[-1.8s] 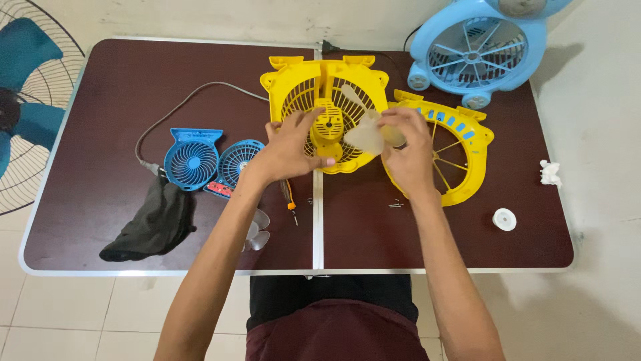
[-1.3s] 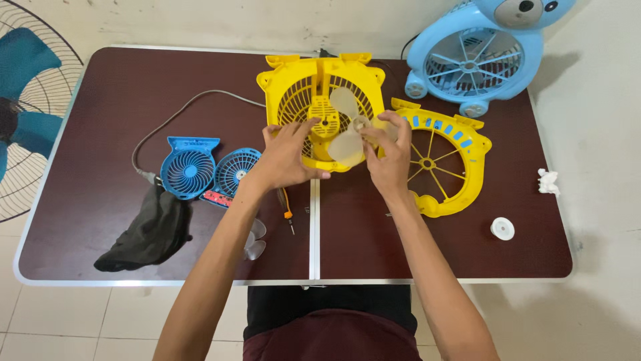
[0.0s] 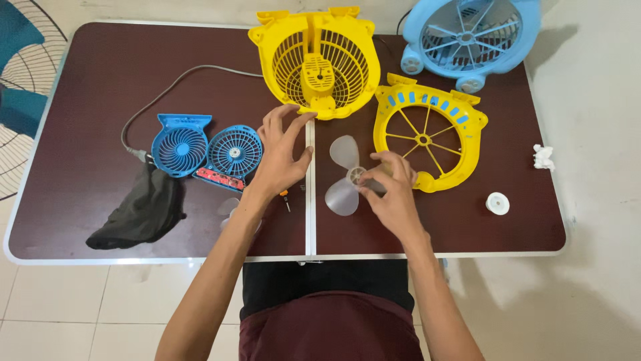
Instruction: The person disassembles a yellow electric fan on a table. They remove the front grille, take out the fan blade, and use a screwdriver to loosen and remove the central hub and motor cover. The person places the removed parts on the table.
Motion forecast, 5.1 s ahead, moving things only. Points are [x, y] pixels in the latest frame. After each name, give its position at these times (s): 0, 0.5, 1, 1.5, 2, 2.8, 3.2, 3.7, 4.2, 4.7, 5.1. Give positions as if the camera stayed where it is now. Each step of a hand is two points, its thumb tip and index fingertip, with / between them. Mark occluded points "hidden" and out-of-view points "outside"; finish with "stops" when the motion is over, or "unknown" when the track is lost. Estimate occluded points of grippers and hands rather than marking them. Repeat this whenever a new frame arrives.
yellow fan rear housing with motor: [317, 65] [317, 65] [317, 65] [317, 65] [317, 65] [299, 94] stops
translucent three-blade fan propeller: [357, 176] [343, 166] [349, 168] stops
black and orange screwdriver: [283, 194] [283, 194] [283, 194] [260, 181] [339, 117] [351, 89] [347, 85] [325, 93] [324, 84] [322, 87] [319, 94]
left hand: [311, 153]/[312, 115] [306, 164]/[308, 141] [273, 163]/[273, 151] [245, 172]/[246, 161] [301, 133]/[296, 109] [309, 154]/[307, 140] [308, 147]/[303, 118] [313, 149]/[305, 83] [314, 134]/[319, 92] [307, 126]/[317, 92] [306, 124]/[319, 94]
right hand: [360, 193]/[362, 183] [342, 181]/[344, 172] [313, 179]/[314, 168] [270, 186]/[274, 164] [348, 120]/[363, 99] [352, 96]/[358, 89] [347, 95]/[352, 88] [328, 104]/[338, 83] [328, 105]/[330, 80] [325, 108]/[328, 85] [325, 117]/[324, 95]

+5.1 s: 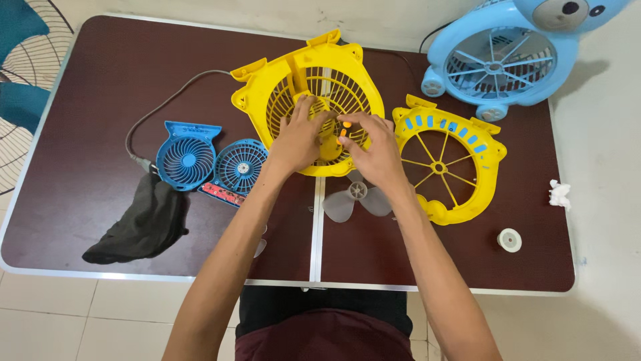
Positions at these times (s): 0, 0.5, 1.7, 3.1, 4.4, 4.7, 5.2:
right hand: [340, 141]/[340, 119] [333, 136]/[342, 113] [349, 131]/[337, 115] [343, 126]/[338, 115] [349, 122]/[341, 110] [352, 121]/[343, 106] [349, 127]/[339, 110]

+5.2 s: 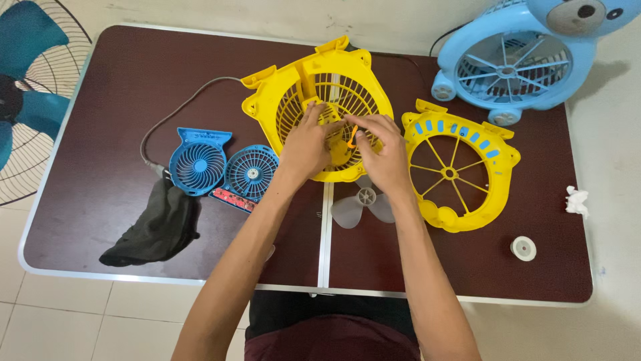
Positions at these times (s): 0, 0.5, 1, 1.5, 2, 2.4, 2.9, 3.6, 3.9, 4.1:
right hand: [359, 134]/[349, 117] [359, 128]/[354, 119] [356, 131]/[347, 116] [349, 137]/[347, 123] [360, 127]/[356, 111] [360, 130]/[355, 107] [354, 132]/[346, 113] [359, 128]/[356, 108] stops

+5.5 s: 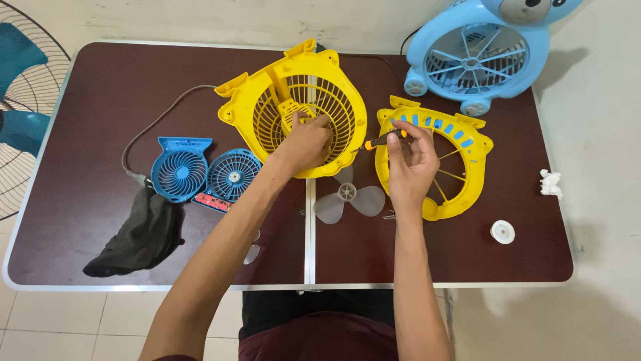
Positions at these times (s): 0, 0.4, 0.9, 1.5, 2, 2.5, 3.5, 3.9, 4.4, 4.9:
yellow fan rear housing with motor: [297, 113] [301, 113] [298, 113] [295, 112] [301, 115] [295, 107] [304, 89] stops
black and orange screwdriver: [383, 140] [380, 141] [380, 143] [369, 146] [346, 153] [336, 135] [350, 142] [326, 175] [326, 180] [335, 174]
left hand: [324, 150]/[324, 146] [329, 153]/[326, 149] [326, 153]/[328, 150] [323, 146]/[319, 140] [277, 149]/[273, 145] [271, 138]/[267, 133] [291, 134]/[288, 126] [285, 205]/[287, 201] [295, 207]/[297, 203] [289, 181]/[293, 170]
right hand: [390, 137]/[396, 126] [388, 137]/[395, 125] [388, 139]/[394, 126] [379, 142]/[384, 129] [360, 143]/[363, 133] [345, 124]/[348, 113] [361, 130]/[367, 120] [330, 165]/[333, 157] [330, 169]/[333, 161] [345, 161]/[350, 154]

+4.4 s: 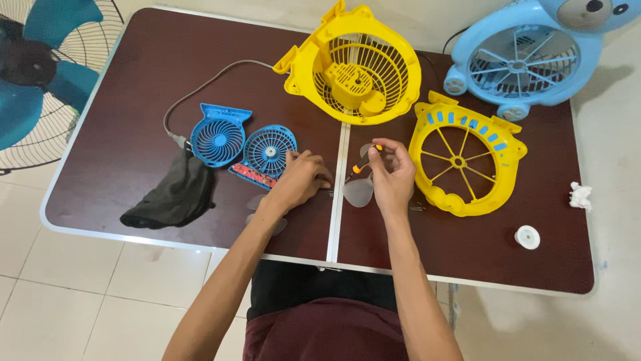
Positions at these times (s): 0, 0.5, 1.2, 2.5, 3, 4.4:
yellow fan rear housing with motor: [355, 70] [355, 70] [357, 61] [345, 81] [350, 70] [347, 73]
black and orange screwdriver: [365, 160] [375, 155] [396, 132] [398, 124] [419, 104] [410, 113]
left hand: [328, 186]/[330, 182] [327, 158]/[332, 148] [325, 108]/[331, 98] [295, 58]/[285, 13] [289, 70]/[281, 41] [296, 110]/[281, 92]
right hand: [370, 150]/[374, 142] [387, 142]/[392, 136] [383, 122]/[386, 111] [384, 119]/[397, 99] [404, 98]/[417, 71] [393, 107]/[407, 78]

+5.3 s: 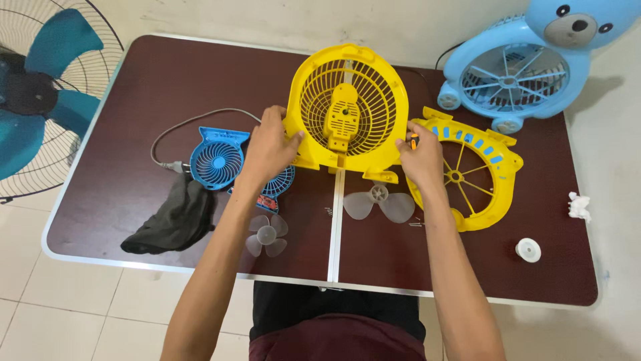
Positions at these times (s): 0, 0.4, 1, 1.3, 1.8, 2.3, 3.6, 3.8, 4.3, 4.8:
black and orange screwdriver: [413, 141] [412, 142] [390, 96] [366, 95] [356, 97] [357, 99] [360, 102] [363, 102] [358, 100] [359, 96]
left hand: [302, 133]/[286, 112] [312, 128]/[304, 87] [337, 134]/[338, 103] stops
right hand: [399, 141]/[401, 123] [396, 143]/[401, 128] [384, 85]/[395, 61] [354, 87]/[360, 83] [342, 94]/[346, 77] [346, 97]/[352, 77] [350, 97]/[356, 83] [356, 98]/[358, 79] [347, 97]/[350, 83] [357, 89]/[352, 74]

